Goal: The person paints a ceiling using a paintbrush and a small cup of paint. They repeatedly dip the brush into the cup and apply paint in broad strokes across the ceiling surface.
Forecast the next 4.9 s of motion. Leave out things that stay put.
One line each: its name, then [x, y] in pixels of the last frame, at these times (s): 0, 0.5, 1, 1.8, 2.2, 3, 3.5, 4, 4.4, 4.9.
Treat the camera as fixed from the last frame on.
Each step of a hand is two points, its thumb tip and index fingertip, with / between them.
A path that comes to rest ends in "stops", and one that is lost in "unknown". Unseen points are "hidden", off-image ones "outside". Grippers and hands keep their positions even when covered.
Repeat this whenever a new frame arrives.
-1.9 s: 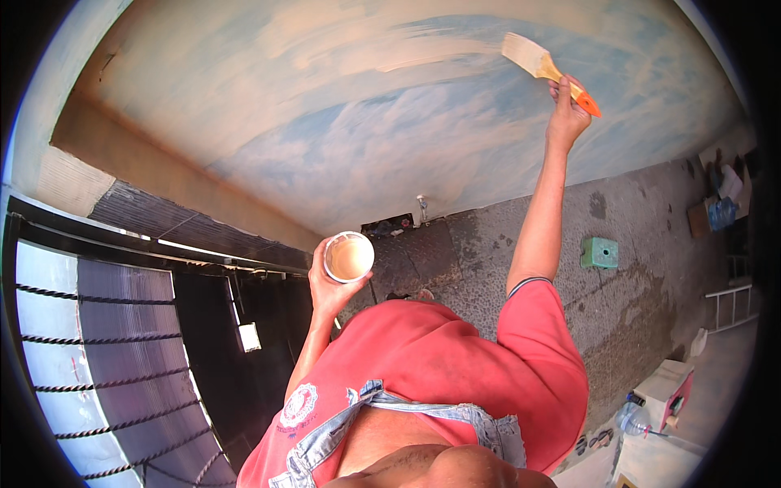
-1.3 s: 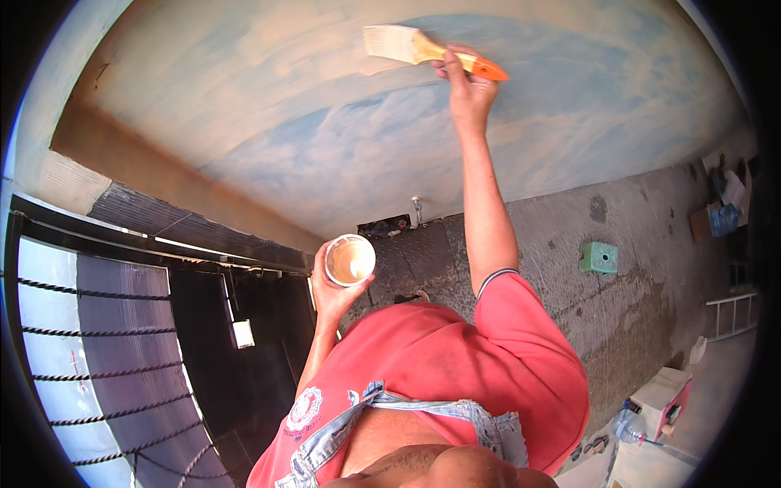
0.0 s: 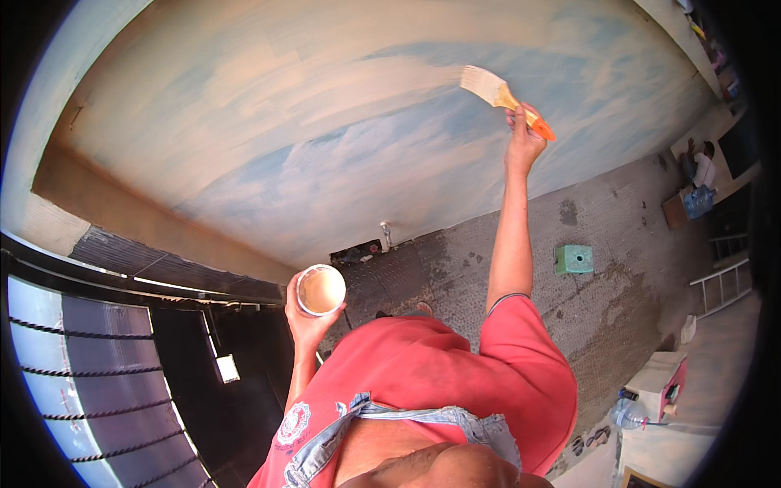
paintbrush with orange-tipped handle: [505, 99] [550, 103] [302, 134] [580, 108] [417, 89] [553, 97] [396, 77] [498, 73] [570, 96] [380, 76]
small cup of peach paint: [321, 290] [354, 282] [336, 298] [341, 298] [342, 296] [343, 296] [339, 299] [344, 295] stops
left hand: [345, 303]/[305, 273] [379, 295]/[337, 263] [361, 310]/[319, 281] [365, 312]/[326, 278] [367, 311]/[327, 277] [368, 311]/[329, 278] [364, 313]/[323, 280] [369, 309]/[329, 275] stops
right hand: [519, 108]/[520, 103] [565, 115]/[562, 110] [315, 137]/[313, 129] [589, 114]/[589, 113] [442, 92]/[439, 83] [564, 109]/[563, 105] [414, 86]/[406, 74] [512, 82]/[507, 73] [578, 102]/[577, 96] [400, 78]/[390, 71]

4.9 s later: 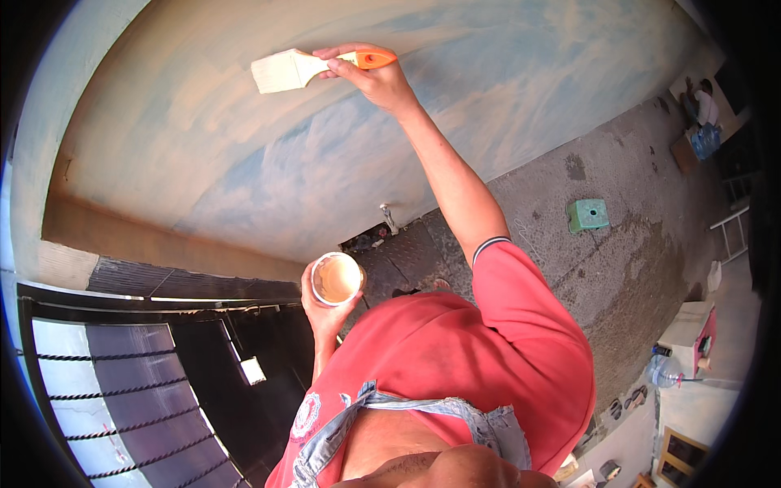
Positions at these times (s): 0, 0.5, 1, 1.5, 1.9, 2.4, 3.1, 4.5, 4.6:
paintbrush with orange-tipped handle: [317, 66] [475, 27] [503, 54] [359, 99] [490, 68] [374, 14] [343, 186] [344, 209] [347, 205]
small cup of peach paint: [337, 279] [334, 278] [351, 268] [325, 289] [320, 289] [336, 278] [336, 253] stops
left hand: [361, 291]/[319, 261] [359, 288]/[317, 261] [375, 281]/[334, 251] [349, 298]/[307, 275] [345, 299]/[303, 274] [360, 291]/[319, 262] [359, 263]/[316, 237] [365, 263]/[324, 234] [364, 262]/[323, 234]
right hand: [336, 63]/[326, 58] [493, 29]/[487, 23] [530, 64]/[523, 55] [375, 97]/[370, 89] [506, 72]/[504, 68] [408, 12]/[402, 4] [347, 160]/[339, 156] [341, 185]/[339, 185] [346, 178]/[344, 178]

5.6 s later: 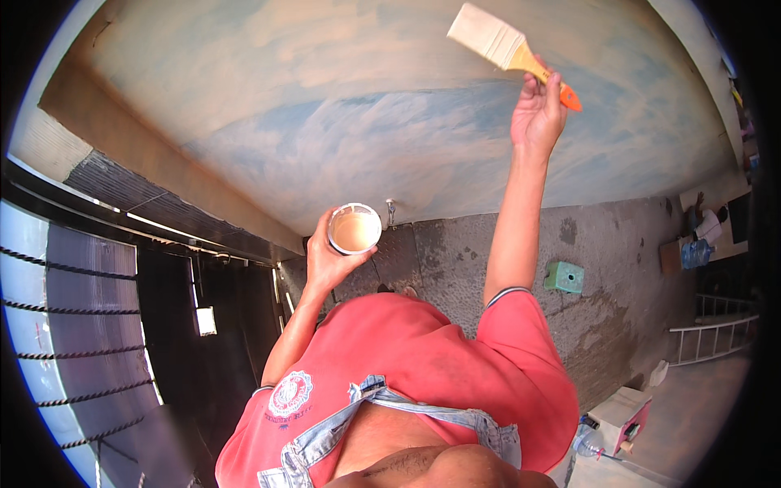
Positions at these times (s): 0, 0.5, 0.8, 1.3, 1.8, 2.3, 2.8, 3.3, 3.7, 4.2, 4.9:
paintbrush with orange-tipped handle: [517, 55] [564, 29] [629, 73] outside [642, 82] outside [608, 55] [565, 45] [597, 51] [644, 87] [568, 0]
small cup of peach paint: [354, 229] [347, 234] [344, 237] [345, 238] [349, 242] [353, 243] [349, 248] [357, 249] [369, 246] [406, 245] [412, 242]
right hand: [558, 77]/[546, 68] [596, 46]/[591, 38] [649, 94]/[646, 89] [535, 14]/[535, 7] [654, 96]/[653, 91] [503, 6]/outside [627, 74]/[626, 68] [596, 68]/[594, 58] [618, 70]/[617, 63] [660, 108]/[659, 100] outside

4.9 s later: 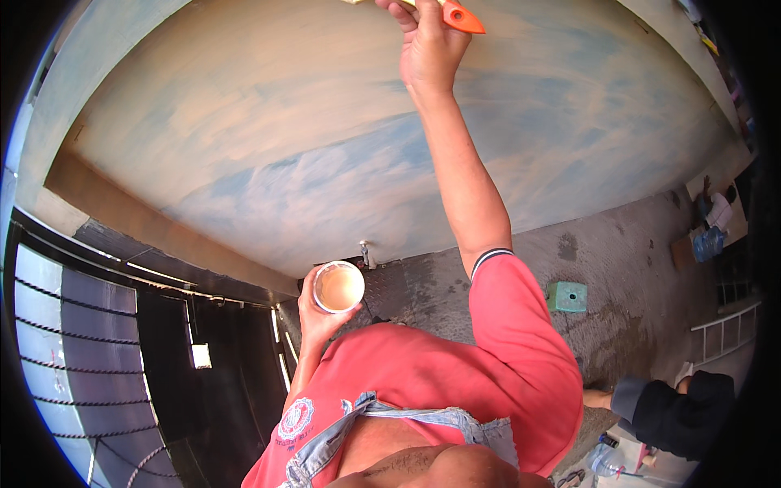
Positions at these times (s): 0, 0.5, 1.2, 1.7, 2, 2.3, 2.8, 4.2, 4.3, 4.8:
paintbrush with orange-tipped handle: [421, 5] [276, 56] [180, 110] [232, 93] [255, 79] [296, 61] [373, 44] [540, 57] [554, 55] [413, 48]
small cup of peach paint: [338, 287] [327, 289] [281, 303] [280, 304] [281, 302] [283, 301] [285, 300] [289, 297] stops
left hand: [359, 305]/[324, 268] [348, 307]/[313, 269] [303, 319]/[270, 284] [300, 321]/[270, 286] [301, 320]/[272, 284] [303, 320]/[274, 282] [305, 318]/[276, 279] [307, 316]/[281, 275] stops
right hand: outside [308, 50]/[295, 42] [194, 121]/[176, 122] [221, 78]/[206, 70] [241, 62]/[226, 53] [276, 42]/[262, 28] [345, 16]/[334, 1] [513, 14]/[512, 1] [526, 18]/[526, 5] [377, 24]/[362, 5]

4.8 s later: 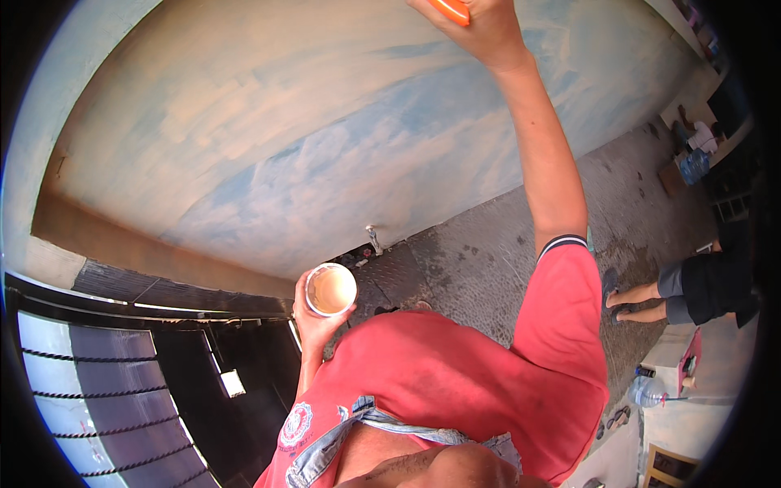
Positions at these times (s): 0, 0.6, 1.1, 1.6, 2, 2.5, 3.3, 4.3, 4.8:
paintbrush with orange-tipped handle: [449, 9] outside outside outside outside [490, 3] outside [529, 3] outside
right hand: outside outside outside outside outside outside outside [538, 5]/outside outside

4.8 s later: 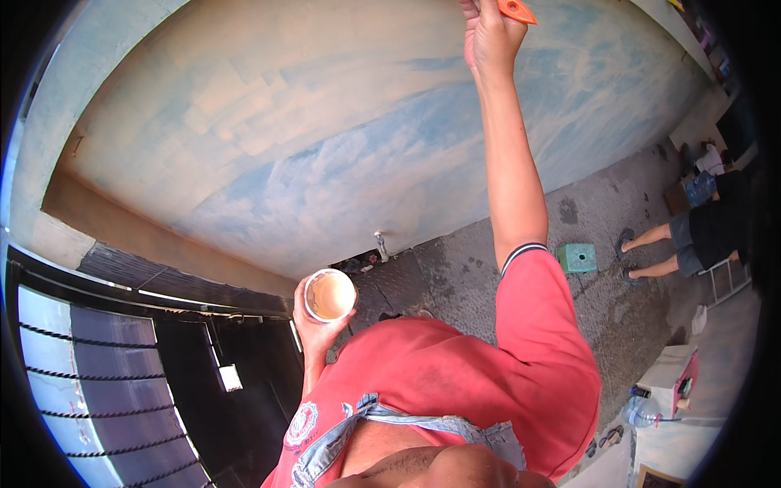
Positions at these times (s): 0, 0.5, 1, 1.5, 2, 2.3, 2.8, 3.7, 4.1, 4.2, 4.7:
paintbrush with orange-tipped handle: [510, 9] [525, 10] [546, 10] [555, 14] [496, 15] hidden hidden [504, 183] [434, 237] [420, 239] [383, 273]
small cup of peach paint: [330, 295] [329, 295] [330, 291] [331, 294] [330, 294] [328, 295] [328, 298] [328, 302] [317, 312] [314, 315] [301, 344]
right hand: outside outside outside [568, 10]/[558, 5] outside outside outside [524, 195]/[516, 187] [460, 237]/[451, 237] [444, 235]/[434, 237] [403, 262]/[394, 268]

